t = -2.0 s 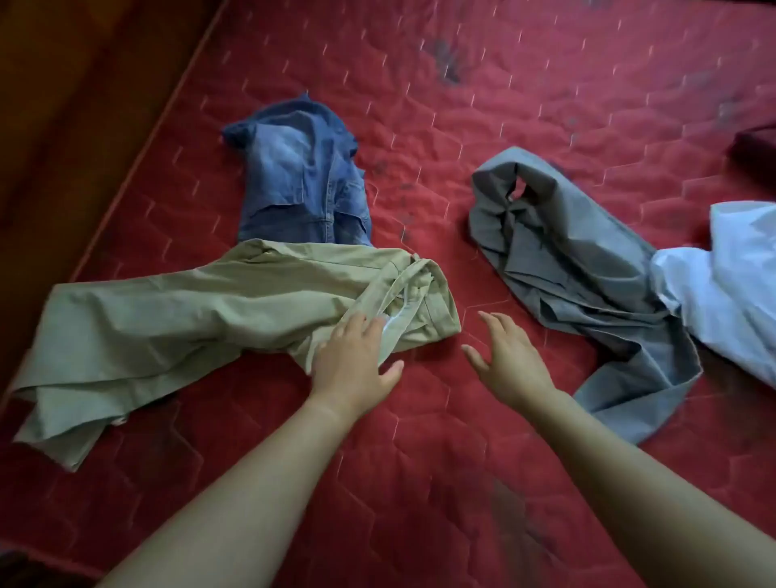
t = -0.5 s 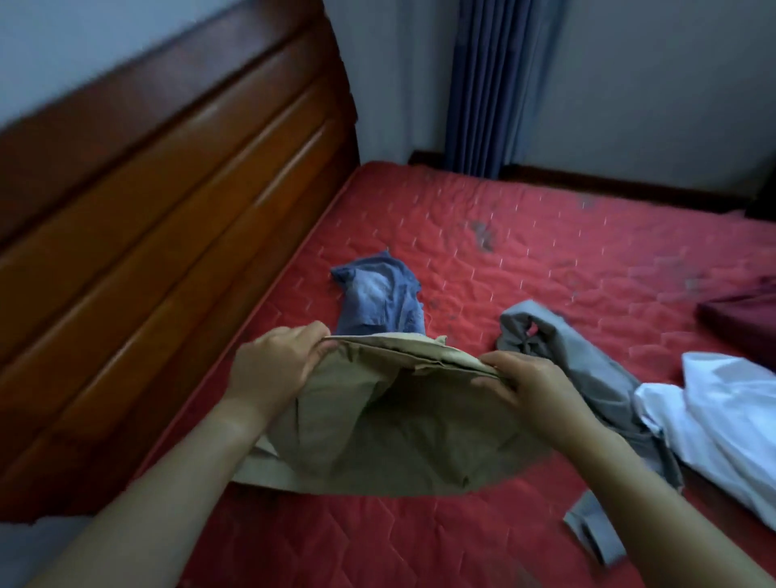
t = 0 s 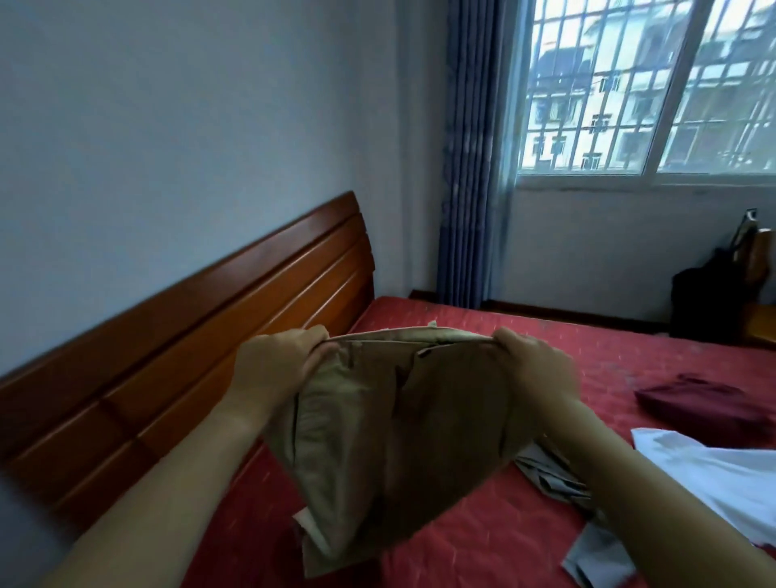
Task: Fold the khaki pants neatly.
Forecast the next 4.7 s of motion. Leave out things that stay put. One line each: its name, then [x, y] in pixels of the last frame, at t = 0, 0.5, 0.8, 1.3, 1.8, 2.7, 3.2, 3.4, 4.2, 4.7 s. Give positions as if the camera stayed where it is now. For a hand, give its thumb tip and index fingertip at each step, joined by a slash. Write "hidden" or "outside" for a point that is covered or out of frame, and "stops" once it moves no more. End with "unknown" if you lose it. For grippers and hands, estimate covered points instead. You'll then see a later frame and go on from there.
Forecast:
khaki pants: [400, 436] [327, 578] [382, 569] [427, 499] [429, 529] [388, 520] [382, 503] [377, 515] [440, 441] [458, 508]
left hand: [342, 343]/[323, 345] [186, 344]/[156, 352] [303, 412]/[269, 417] [390, 420]/[378, 419] [381, 474]/[373, 459] [378, 473]/[374, 466] [371, 454]/[371, 437] [359, 469]/[357, 456] [441, 393]/[430, 371] [438, 508]/[434, 485]
right hand: [493, 342]/[491, 341] [489, 330]/[505, 306] [479, 408]/[480, 394] [474, 428]/[470, 416] [480, 495]/[494, 479] [401, 486]/[408, 472] [399, 493]/[407, 480] [399, 480]/[409, 469] [485, 406]/[496, 399] [484, 531]/[498, 525]

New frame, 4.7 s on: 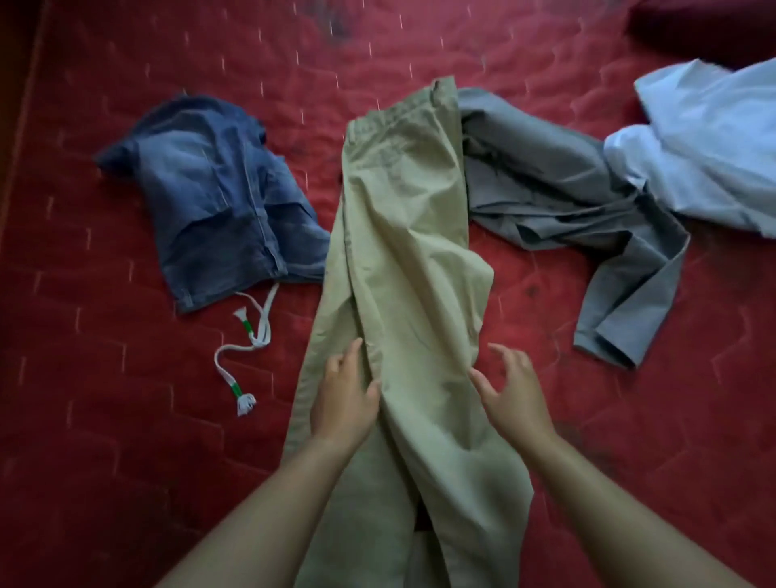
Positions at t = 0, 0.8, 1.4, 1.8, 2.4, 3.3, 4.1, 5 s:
khaki pants: [412, 352] [384, 356] [417, 349] [430, 325] [422, 303] [411, 338] [400, 464] [374, 505]
left hand: [378, 375]/[355, 334] [316, 400]/[291, 382] [359, 377]/[351, 379] [392, 314]/[368, 305] [367, 267]/[342, 257] [348, 424]/[327, 406] outside/[296, 561] outside
right hand: [470, 371]/[485, 346] [430, 427]/[446, 407] [474, 394]/[494, 378] [472, 303]/[502, 285] [466, 245]/[477, 235] [478, 419]/[469, 423] outside outside

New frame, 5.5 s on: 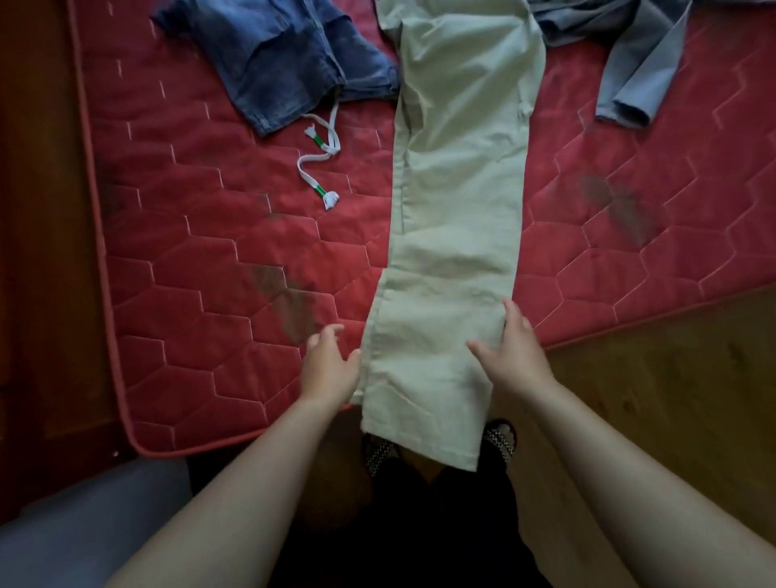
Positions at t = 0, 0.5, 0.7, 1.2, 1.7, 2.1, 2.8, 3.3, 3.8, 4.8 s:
khaki pants: [455, 206] [453, 222] [444, 218] [495, 112] outside [477, 35] [490, 96] [489, 25] [477, 45] [483, 41]
left hand: [357, 350]/[345, 328] [394, 305]/[393, 303] [374, 320]/[365, 311] [449, 215]/[446, 194] [452, 46]/[408, 6] [440, 113]/[408, 98] [449, 108]/[433, 119] outside [435, 93]/[410, 80] outside
right hand: [469, 336]/[503, 293] [481, 305]/[511, 282] [475, 307]/[507, 283] [566, 229]/[591, 198] [530, 17]/outside [507, 85]/[528, 57] [525, 106]/[537, 107] outside [512, 68]/[518, 57] outside

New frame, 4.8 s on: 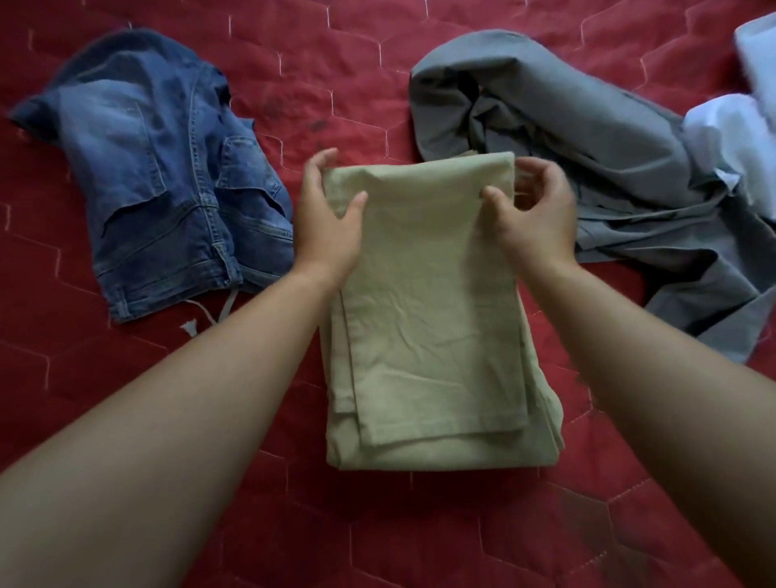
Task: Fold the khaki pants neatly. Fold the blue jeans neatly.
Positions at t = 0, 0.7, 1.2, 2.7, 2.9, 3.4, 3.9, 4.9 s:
khaki pants: [434, 315] [423, 310] [425, 303] [438, 377] [440, 381] [534, 383] [552, 368] [552, 368]
blue jeans: [158, 176] [158, 176] [158, 176] [158, 176] [158, 176] [158, 176] [158, 176] [210, 192]
left hand: [364, 194]/[338, 154] [368, 382]/[354, 332] [393, 464]/[393, 422] [375, 372]/[336, 329] [386, 383]/[343, 342] [472, 389]/[435, 337] [249, 295]/[232, 258] [209, 310]/[211, 279]
right hand: [486, 183]/[514, 161] [491, 363]/[518, 324] [466, 481]/[451, 430] [464, 358]/[477, 315] [478, 366]/[493, 319] [505, 380]/[527, 334] [307, 294]/[325, 248] [340, 308]/[328, 261]

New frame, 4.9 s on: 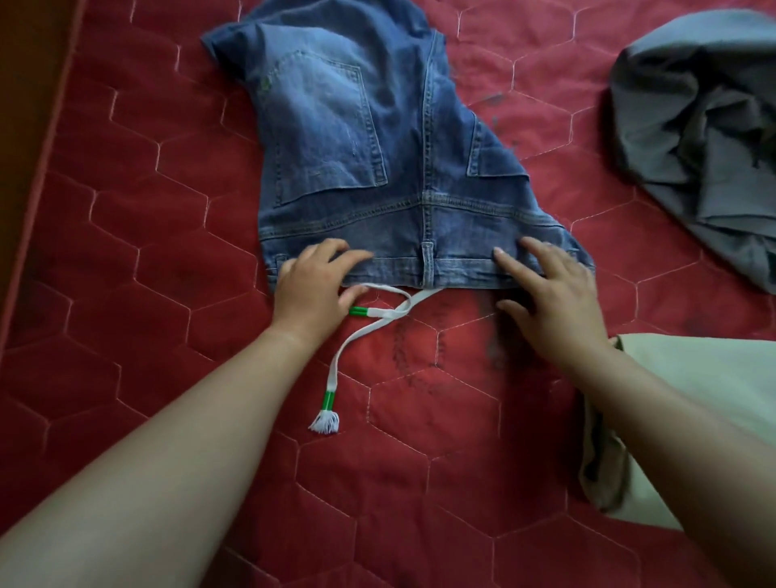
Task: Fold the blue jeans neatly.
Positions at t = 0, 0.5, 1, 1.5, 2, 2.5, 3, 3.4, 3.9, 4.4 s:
blue jeans: [376, 158] [358, 195] [377, 235] [372, 227] [373, 211] [367, 168] hidden hidden hidden hidden
left hand: [361, 286]/[367, 252] [304, 368]/[331, 334] [325, 384]/[310, 362] [320, 380]/[315, 352] [337, 333]/[339, 307] unknown
right hand: [501, 305]/[499, 251] [579, 316]/[556, 282] [501, 362]/[499, 332] [497, 343]/[502, 296] [454, 342]/[444, 304] [475, 409]/[534, 218] unknown

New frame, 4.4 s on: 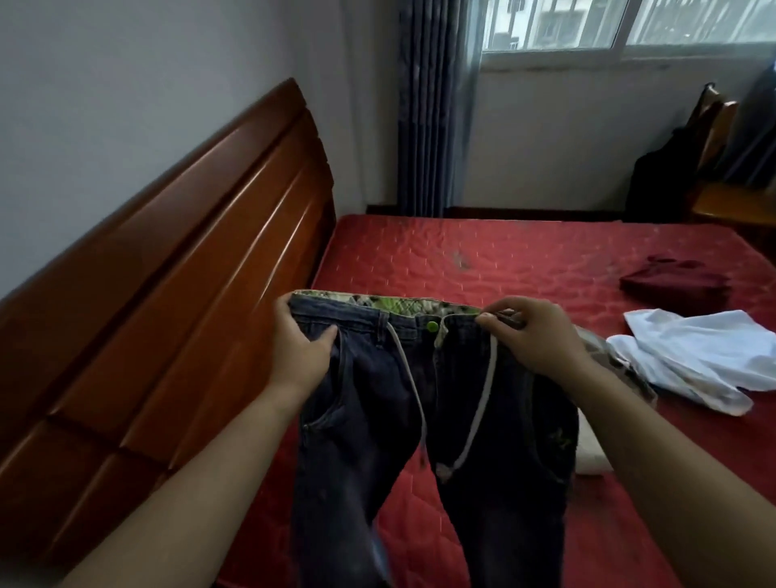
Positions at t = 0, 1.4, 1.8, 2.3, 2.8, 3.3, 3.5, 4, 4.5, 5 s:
blue jeans: [430, 418] [393, 383] [397, 396] [388, 391] [397, 367] [396, 385] [395, 396] [384, 407] stops
left hand: [336, 321]/[308, 292] [380, 369]/[380, 358] [396, 387]/[388, 380] [366, 374]/[359, 367] [378, 322]/[370, 310] [372, 417]/[363, 400] [377, 437]/[372, 439] [342, 435]/[342, 436] [351, 435]/[346, 428] [350, 437]/[345, 430]
right hand: [476, 317]/[481, 318] [387, 367]/[395, 351] [425, 415]/[441, 405] [402, 386]/[413, 379] [418, 330]/[430, 324] [412, 412]/[421, 406] [405, 433]/[413, 428] [395, 441]/[396, 445] [385, 430]/[385, 430] [399, 438]/[407, 430]

